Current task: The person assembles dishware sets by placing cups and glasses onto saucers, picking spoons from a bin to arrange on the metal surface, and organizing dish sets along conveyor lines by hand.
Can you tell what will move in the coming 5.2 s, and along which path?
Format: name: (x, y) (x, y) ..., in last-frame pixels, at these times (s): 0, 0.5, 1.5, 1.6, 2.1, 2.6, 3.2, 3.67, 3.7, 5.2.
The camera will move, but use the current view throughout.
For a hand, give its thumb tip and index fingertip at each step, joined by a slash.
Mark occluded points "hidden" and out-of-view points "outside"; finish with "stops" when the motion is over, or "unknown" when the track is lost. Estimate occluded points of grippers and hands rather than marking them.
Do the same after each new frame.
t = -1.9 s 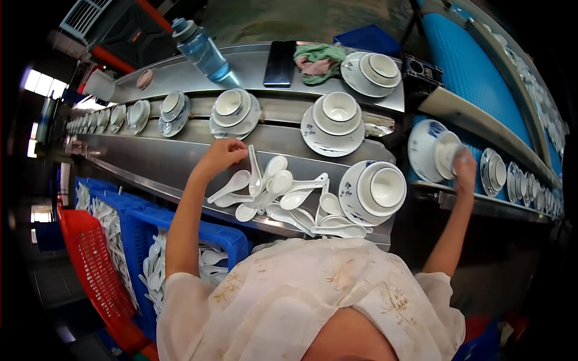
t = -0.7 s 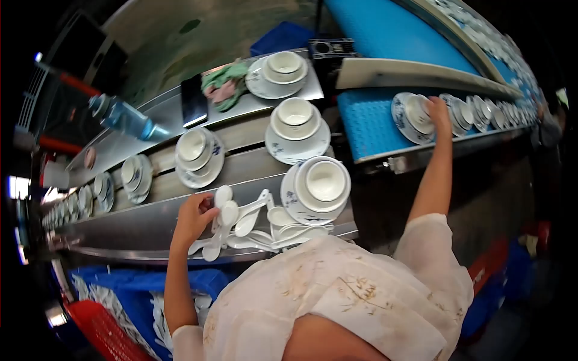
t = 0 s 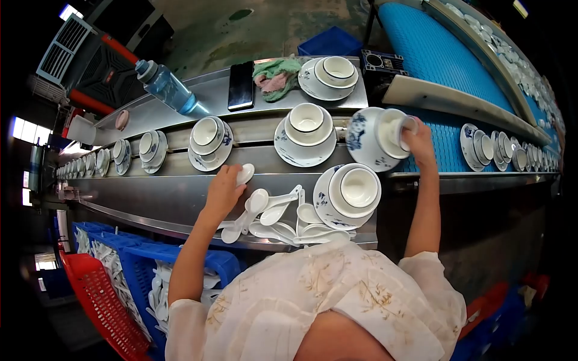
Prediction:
stacked plate, bowl and cup set: (379, 138) (348, 138) (335, 135) (241, 142) stops
stacked plate, bowl and cup set: (476, 147) (476, 147) (476, 147) (476, 147) (423, 144) (334, 138) (325, 138) stops
stacked plate, bowl and cup set: (501, 150) (501, 150) (501, 150) (501, 150) (501, 150) (501, 150) (450, 143) (430, 146) (426, 146) (186, 145)
stacked plate, bowl and cup set: hidden hidden (486, 151) (486, 151) (486, 151) (486, 151) (486, 151) (486, 151) (486, 151) (458, 144)
white ceramic spoon: (244, 175) (218, 159) (218, 159) (218, 159) hidden hidden hidden hidden hidden hidden
white ceramic spoon: hidden hidden (218, 202) (218, 202) (218, 173) (229, 156) (229, 156) (229, 156) (229, 156) hidden
white ceramic spoon: hidden hidden (217, 224) (217, 224) (217, 224) (217, 224) (212, 200) (245, 188) (244, 187) (222, 156)
white ceramic spoon: hidden hidden hidden hidden hidden hidden (231, 225) (231, 225) (231, 225) (227, 209)
left hand: (241, 186)/(239, 169) (251, 160)/(248, 147) (215, 211)/(211, 205) (215, 210)/(211, 204) (229, 172)/(227, 162) (225, 208)/(222, 194) (217, 193)/(221, 194) (255, 206)/(247, 193) (252, 205)/(245, 192) (231, 225)/(225, 207)
right hand: (403, 131)/(401, 121) (370, 125)/(369, 120) (348, 112)/(355, 111) (358, 105)/(365, 108) (441, 129)/(442, 125) (368, 129)/(366, 120) (466, 138)/(473, 133) (446, 141)/(446, 129) (444, 141)/(443, 129) (461, 140)/(463, 134)

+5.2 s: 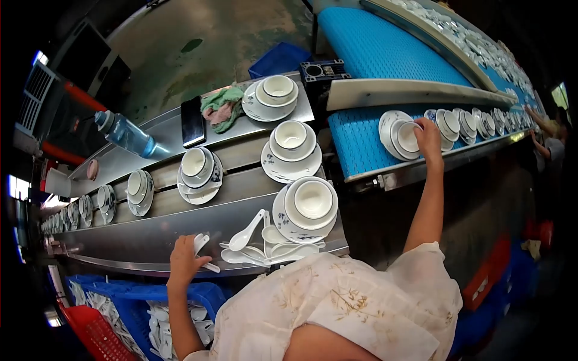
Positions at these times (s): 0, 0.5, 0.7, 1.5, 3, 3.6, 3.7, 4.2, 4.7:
stacked plate, bowl and cup set: (400, 135) (362, 149) (308, 157) (157, 187) stops
stacked plate, bowl and cup set: (444, 127) (444, 127) (444, 127) (444, 127) (310, 152) (288, 152) stops
stacked plate, bowl and cup set: hidden hidden hidden (390, 138) (390, 138) (390, 138) (391, 137) (346, 146) (305, 158)
white ceramic spoon: (200, 243) (187, 234) (202, 210) (218, 187) hidden hidden hidden hidden hidden
white ceramic spoon: (209, 265) (209, 265) (209, 265) (209, 265) (205, 185) (226, 216) (219, 212) (205, 207) (231, 183)
white ceramic spoon: (246, 232) (246, 232) (246, 232) (246, 232) (246, 232) (229, 219) (222, 215) (212, 220) (251, 184)
left hand: (204, 257)/(195, 241) (188, 245)/(179, 239) (197, 223)/(191, 215) (186, 247)/(176, 245) (213, 198)/(213, 198) (223, 232)/(216, 219) (218, 228)/(210, 217) (210, 218)/(207, 213) (238, 183)/(234, 176)
right hand: (414, 128)/(416, 122) (399, 130)/(397, 117) (368, 127)/(363, 115) (389, 116)/(389, 102) (328, 136)/(326, 127) (408, 117)/(404, 102) (408, 126)/(405, 111) (377, 135)/(373, 121) (344, 139)/(342, 127)

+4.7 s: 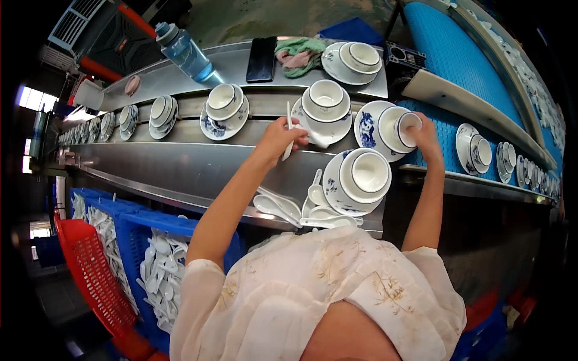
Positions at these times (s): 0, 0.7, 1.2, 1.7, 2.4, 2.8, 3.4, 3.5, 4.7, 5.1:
stacked plate, bowl and cup set: (384, 131) (362, 120) stops
stacked plate, bowl and cup set: (473, 150) (473, 150) (439, 141) (407, 134) (363, 128) stops
stacked plate, bowl and cup set: (506, 161) (506, 161) (506, 161) (506, 161) (506, 161) (450, 147) (407, 137) (403, 136) (359, 126) (359, 126)
stacked plate, bowl and cup set: hidden hidden hidden (484, 154) (484, 154) (484, 154) (484, 154) (484, 154) (484, 154) (447, 150)
white ceramic spoon: (312, 138) (300, 126) (300, 126) hidden hidden hidden hidden hidden hidden hidden
white ceramic spoon: hidden hidden (263, 144) (313, 134) (247, 119) stops
bunch of white ceramic spoons: (303, 211) (313, 205) (281, 192) (281, 192) (295, 189) (293, 177) (294, 153) (300, 149) (256, 182) (275, 179)
left hand: (301, 133)/(296, 125) (315, 212)/(319, 193) (262, 160)/(260, 155) (302, 139)/(301, 127) (290, 194)/(300, 174) (296, 182)/(295, 169) (302, 142)/(301, 140) (309, 138)/(306, 137) (257, 176)/(236, 169) (274, 181)/(266, 168)
right hand: (410, 128)/(410, 116) (405, 125)/(403, 117) (452, 146)/(454, 134) (423, 134)/(421, 125) (384, 123)/(384, 119) (461, 141)/(464, 132) (423, 138)/(421, 128) (418, 135)/(416, 125) (429, 127)/(431, 118) (454, 147)/(458, 138)

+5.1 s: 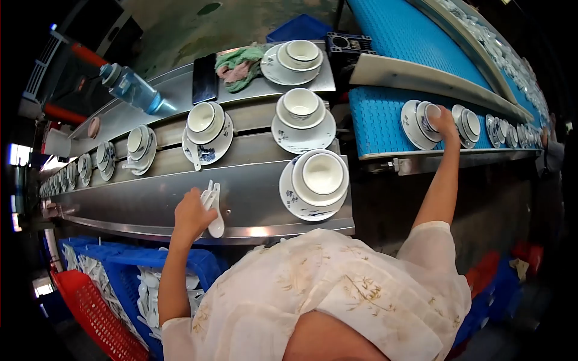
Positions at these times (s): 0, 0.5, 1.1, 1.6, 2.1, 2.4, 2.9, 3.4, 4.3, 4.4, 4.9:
stacked plate, bowl and cup set: (423, 125) (351, 123) (302, 126) (150, 135) stops
stacked plate, bowl and cup set: (467, 125) (467, 125) (467, 125) (467, 125) (397, 121) (354, 122) (307, 127) (251, 128) (229, 118) stops
stacked plate, bowl and cup set: (292, 63) (292, 63) (292, 63) (292, 63) (292, 63) (292, 63) (292, 63) (292, 63) (294, 64) (297, 58) (336, 112)
bunch of white ceramic spoons: (212, 208) (210, 195) (222, 174) (201, 161) (203, 187) (216, 180) (226, 169) (204, 161) (212, 188) (215, 179) (217, 170)
white ceramic spoon: hidden hidden hidden hidden hidden hidden (241, 183) (242, 182) (242, 182) (246, 171) (228, 139)
left hand: (211, 210)/(200, 197) (216, 191)/(214, 195) (233, 156)/(234, 156) (209, 144)/(210, 146) (211, 168)/(205, 177) (220, 160)/(218, 167) (237, 149)/(236, 156) (216, 145)/(217, 144) (226, 179)/(224, 180) (229, 171)/(228, 172) (228, 150)/(230, 149)
right hand: (432, 118)/(434, 105) (386, 113)/(382, 105) (343, 112)/(342, 103) (446, 108)/(449, 96) (422, 121)/(422, 107) (392, 113)/(389, 98) (354, 109)/(351, 98) (317, 106)/(317, 96) (319, 55)/(319, 42) (326, 50)/(323, 34) (365, 99)/(362, 82)

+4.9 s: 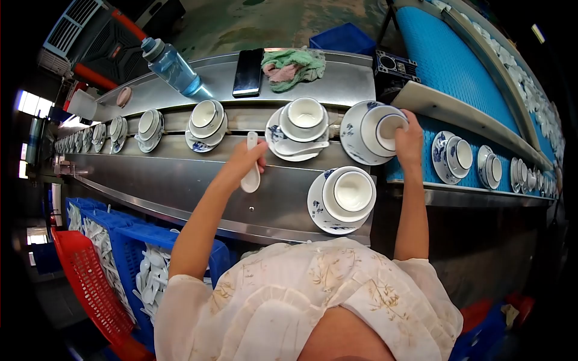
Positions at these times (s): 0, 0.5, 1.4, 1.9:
stacked plate, bowl and cup set: (373, 133) (343, 133) stops
stacked plate, bowl and cup set: (452, 157) (452, 157) (401, 151) (361, 146)
bunch of white ceramic spoons: (251, 166) (241, 184) (251, 183) (279, 164)
left hand: (266, 149)/(267, 148) (247, 169)/(246, 167) (251, 162)/(252, 167) (269, 134)/(274, 146)
right hand: (402, 126)/(401, 110) (418, 133)/(421, 120) (427, 146)/(426, 131) (400, 136)/(399, 122)

